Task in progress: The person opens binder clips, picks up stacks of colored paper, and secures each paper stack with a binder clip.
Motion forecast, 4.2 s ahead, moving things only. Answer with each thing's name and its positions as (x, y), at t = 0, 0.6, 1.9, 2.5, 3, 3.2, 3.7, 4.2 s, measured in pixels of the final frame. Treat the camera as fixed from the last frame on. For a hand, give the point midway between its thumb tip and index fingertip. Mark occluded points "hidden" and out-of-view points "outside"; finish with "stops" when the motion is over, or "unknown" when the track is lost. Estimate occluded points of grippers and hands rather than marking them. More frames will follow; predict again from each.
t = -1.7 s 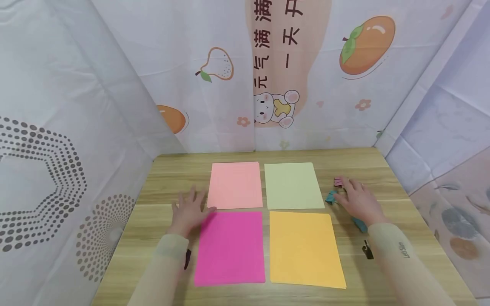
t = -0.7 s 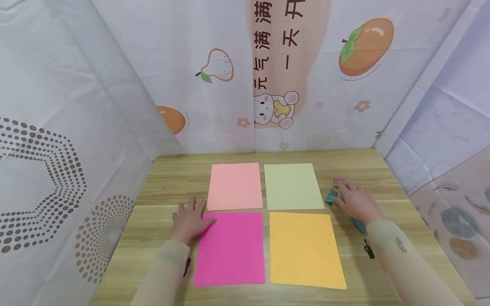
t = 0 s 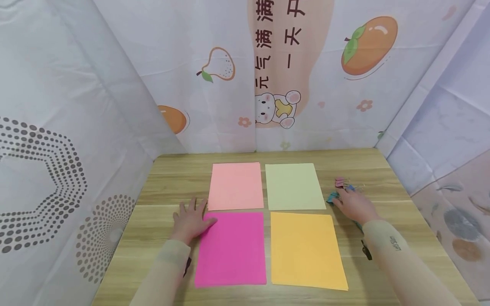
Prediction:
right hand: (336, 197) (337, 198) (343, 204) stops

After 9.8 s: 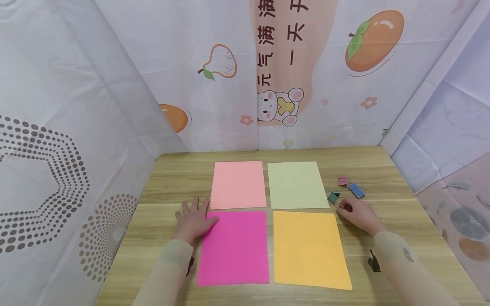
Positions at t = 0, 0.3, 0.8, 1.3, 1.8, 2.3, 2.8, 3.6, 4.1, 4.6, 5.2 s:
right hand: (339, 212) (339, 212) (340, 212) (341, 212) (343, 211) (344, 208) (346, 205) (341, 200) stops

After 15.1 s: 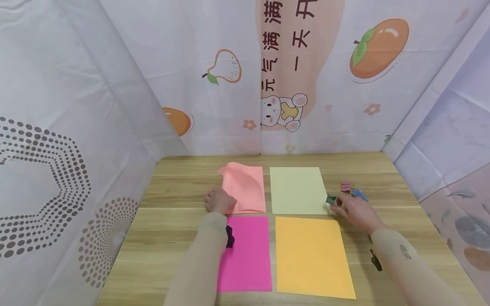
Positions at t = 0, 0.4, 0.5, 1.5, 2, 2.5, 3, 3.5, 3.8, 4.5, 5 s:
teal green binder clip: (332, 200) (333, 200) (333, 200) (333, 202) (333, 201) (332, 201) (330, 198) (326, 195) (322, 194) (314, 191) (310, 190)
salmon pink paper stack: (243, 188) (244, 189) (244, 189) (241, 191) (239, 192) (238, 189) (235, 180) (237, 180) (241, 182) (249, 186) (256, 189)
left hand: (224, 199) (225, 200) (224, 199) (212, 196) (210, 197) (211, 193) (207, 187) (210, 187) (213, 188) (221, 191) (226, 193)
right hand: (335, 209) (335, 210) (335, 210) (336, 211) (336, 211) (335, 210) (333, 208) (331, 205) (328, 204) (321, 201) (318, 199)

